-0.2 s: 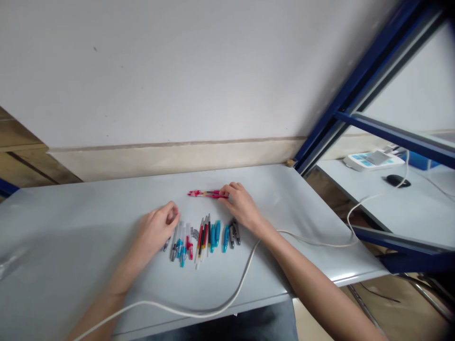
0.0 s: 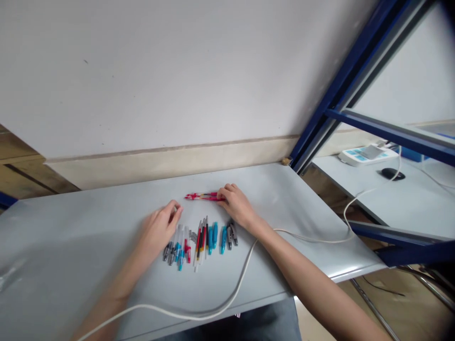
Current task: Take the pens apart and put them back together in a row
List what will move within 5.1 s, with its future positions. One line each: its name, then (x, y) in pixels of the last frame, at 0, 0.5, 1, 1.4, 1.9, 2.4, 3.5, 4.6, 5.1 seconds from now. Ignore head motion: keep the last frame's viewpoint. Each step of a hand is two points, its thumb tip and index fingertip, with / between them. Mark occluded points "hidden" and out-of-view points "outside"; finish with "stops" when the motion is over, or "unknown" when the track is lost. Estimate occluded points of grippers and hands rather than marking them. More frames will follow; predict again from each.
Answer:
pink pen grip section: (213, 198) (209, 195) (206, 201) (208, 205) (207, 205) (213, 196) (198, 225) hidden hidden
clear pen barrel with pink clip: (196, 198) (198, 194) (192, 204) (192, 208) (192, 207) hidden hidden hidden hidden
red ink refill: hidden hidden hidden (199, 208) (201, 206) (201, 200) (195, 192) stops
left hand: (181, 210)/(181, 214) (193, 203)/(197, 194) (182, 212)/(190, 212) (183, 214)/(192, 214) (188, 210)/(191, 214) (186, 205)/(192, 210) (183, 202)/(188, 206) stops
right hand: (220, 202)/(220, 200) (214, 196)/(213, 198) (207, 202)/(205, 201) (204, 205)/(200, 207) (212, 203)/(202, 206) (215, 195)/(212, 200) (193, 227)/(188, 234) (194, 226)/(188, 236) (195, 228)/(189, 239)

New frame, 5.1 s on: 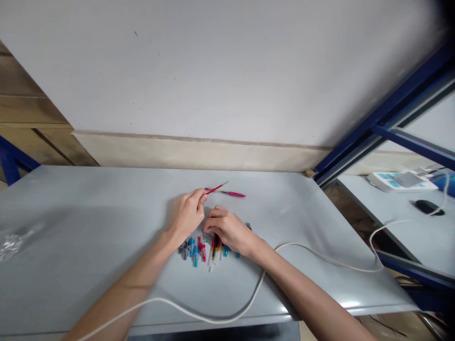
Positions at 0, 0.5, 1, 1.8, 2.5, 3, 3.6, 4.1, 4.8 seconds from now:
clear pen barrel with pink clip: hidden hidden hidden (200, 199) (174, 243) stops
red ink refill: (216, 189) (218, 190) (225, 200) (230, 228) (228, 237) stops
pink pen grip section: (237, 194) (237, 194) (237, 194) (237, 194) (233, 195) (228, 202) (231, 205) (236, 199) (241, 216)
clear pen barrel with pink clip: (212, 189) (212, 189) (212, 189) (212, 189) (209, 193) (215, 202) (216, 205) hidden hidden
dark blue ink refill: hidden hidden hidden hidden hidden hidden (223, 206) (227, 201) (215, 187)
left hand: (203, 197)/(206, 202) (205, 198)/(208, 204) (216, 205)/(220, 208) (207, 195)/(205, 194) (209, 199)/(208, 187) (208, 200)/(212, 207) (209, 206)/(212, 212) (216, 205)/(214, 208) (197, 193)/(200, 197)
right hand: (211, 225)/(204, 235) (261, 219)/(257, 225) (238, 192)/(232, 195) (228, 205)/(235, 218) (235, 195)/(233, 199) (228, 201)/(225, 204) (227, 202)/(224, 210) (238, 199)/(229, 202) (227, 208)/(230, 221)

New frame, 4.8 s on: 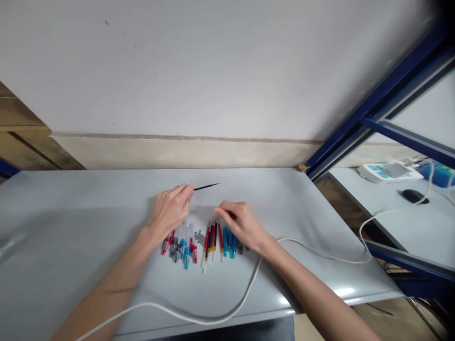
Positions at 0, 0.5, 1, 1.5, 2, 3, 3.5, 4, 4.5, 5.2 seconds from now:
pink pen grip section: (232, 216) (215, 229) (213, 230) (243, 224) (266, 218) (253, 242) stops
clear pen barrel with pink clip: hidden hidden hidden hidden hidden hidden (198, 190) (162, 233) (162, 239) (162, 239)
dark blue ink refill: (205, 187) (210, 189) (210, 189) (209, 188) (210, 189) (218, 200) (224, 220) (218, 236) stops
left hand: (187, 193)/(191, 198) (190, 197)/(195, 201) (189, 198)/(195, 201) (190, 197)/(194, 201) (192, 197)/(195, 202) (205, 205)/(206, 211) (197, 194)/(202, 190) (172, 213)/(170, 216) (178, 206)/(175, 210) (175, 201)/(171, 208)
right hand: (217, 208)/(221, 221) (204, 229)/(201, 238) (201, 233)/(199, 242) (206, 227)/(202, 234) (261, 205)/(257, 211) (224, 201)/(218, 196) (222, 198)/(224, 216) (218, 213)/(224, 228) (222, 210)/(228, 225) (226, 207)/(233, 219)

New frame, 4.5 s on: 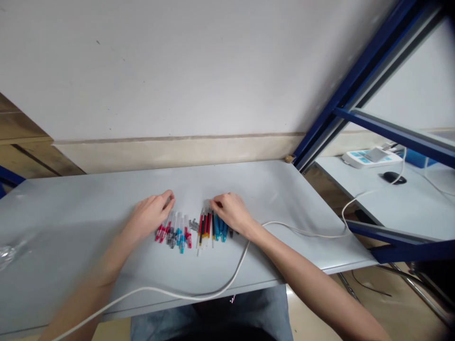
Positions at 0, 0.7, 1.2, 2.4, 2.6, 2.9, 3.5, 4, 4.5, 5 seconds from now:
pink pen grip section: (233, 215) (233, 215) (233, 215) (239, 221) stops
clear pen barrel with pink clip: (159, 230) (159, 230) (159, 230) (159, 230) (159, 230) (161, 228) (162, 204) hidden hidden hidden
left hand: (174, 200)/(171, 204) (170, 196)/(167, 203) (164, 213)/(159, 212) (164, 214)/(160, 212) (164, 215)/(161, 214) (167, 211)/(163, 216) (166, 203)/(166, 204) (176, 193)/(177, 192) (176, 195)/(178, 193) (177, 197)/(180, 196)
right hand: (214, 201)/(220, 214) (217, 198)/(224, 209) (230, 183)/(232, 190) (243, 209)/(239, 206) (244, 205)/(236, 203) (241, 204)/(234, 205) (224, 194)/(225, 199) (212, 203)/(213, 207) (213, 210)/(211, 213) (213, 210)/(212, 213)

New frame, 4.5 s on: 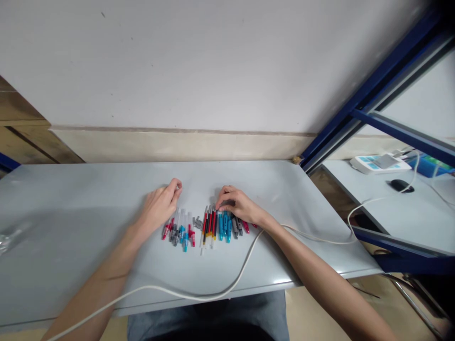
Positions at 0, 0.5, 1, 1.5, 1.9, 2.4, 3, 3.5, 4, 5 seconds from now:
dark blue ink refill: (217, 223) (216, 222) (218, 192) (212, 191) (217, 187) (217, 188) (206, 196) (200, 189) (200, 187) (203, 195)
small metal spring: hidden hidden hidden hidden hidden hidden hidden hidden (199, 224) (207, 192)
left hand: (180, 190)/(181, 189) (180, 192)/(183, 192) (191, 195)/(192, 196) (195, 197)/(196, 197) (196, 197)/(195, 196) (196, 196)/(196, 196) (199, 198)/(203, 198) (193, 192)/(192, 198) (191, 194)/(198, 190) (195, 198)/(199, 201)
right hand: (218, 208)/(216, 211) (218, 209)/(217, 212) (229, 185)/(229, 188) (228, 185)/(226, 188) (234, 182)/(232, 185) (234, 183)/(232, 186) (217, 193)/(222, 202) (209, 199)/(213, 198) (197, 229)/(202, 226) (209, 189)/(211, 187)

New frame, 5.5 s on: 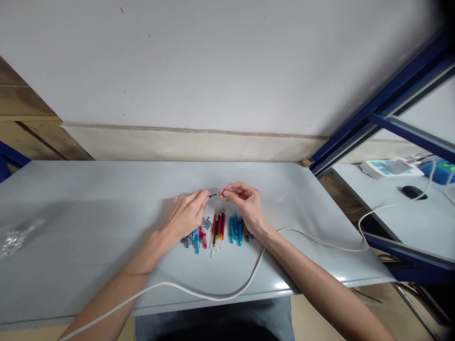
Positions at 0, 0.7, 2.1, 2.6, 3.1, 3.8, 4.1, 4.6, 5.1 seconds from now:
left hand: (206, 199)/(208, 202) (207, 200)/(210, 204) (208, 201)/(209, 206) (208, 201)/(209, 207) (208, 202)/(209, 207) (209, 202)/(209, 207) (215, 206)/(212, 207) (213, 203)/(213, 202) (206, 198)/(210, 198)
right hand: (224, 192)/(225, 190) (225, 193)/(226, 192) (224, 194)/(226, 193) (222, 197)/(223, 196) (222, 198)/(222, 197) (222, 198)/(222, 197) (218, 201)/(220, 202) (225, 193)/(223, 202) (224, 220)/(219, 214)

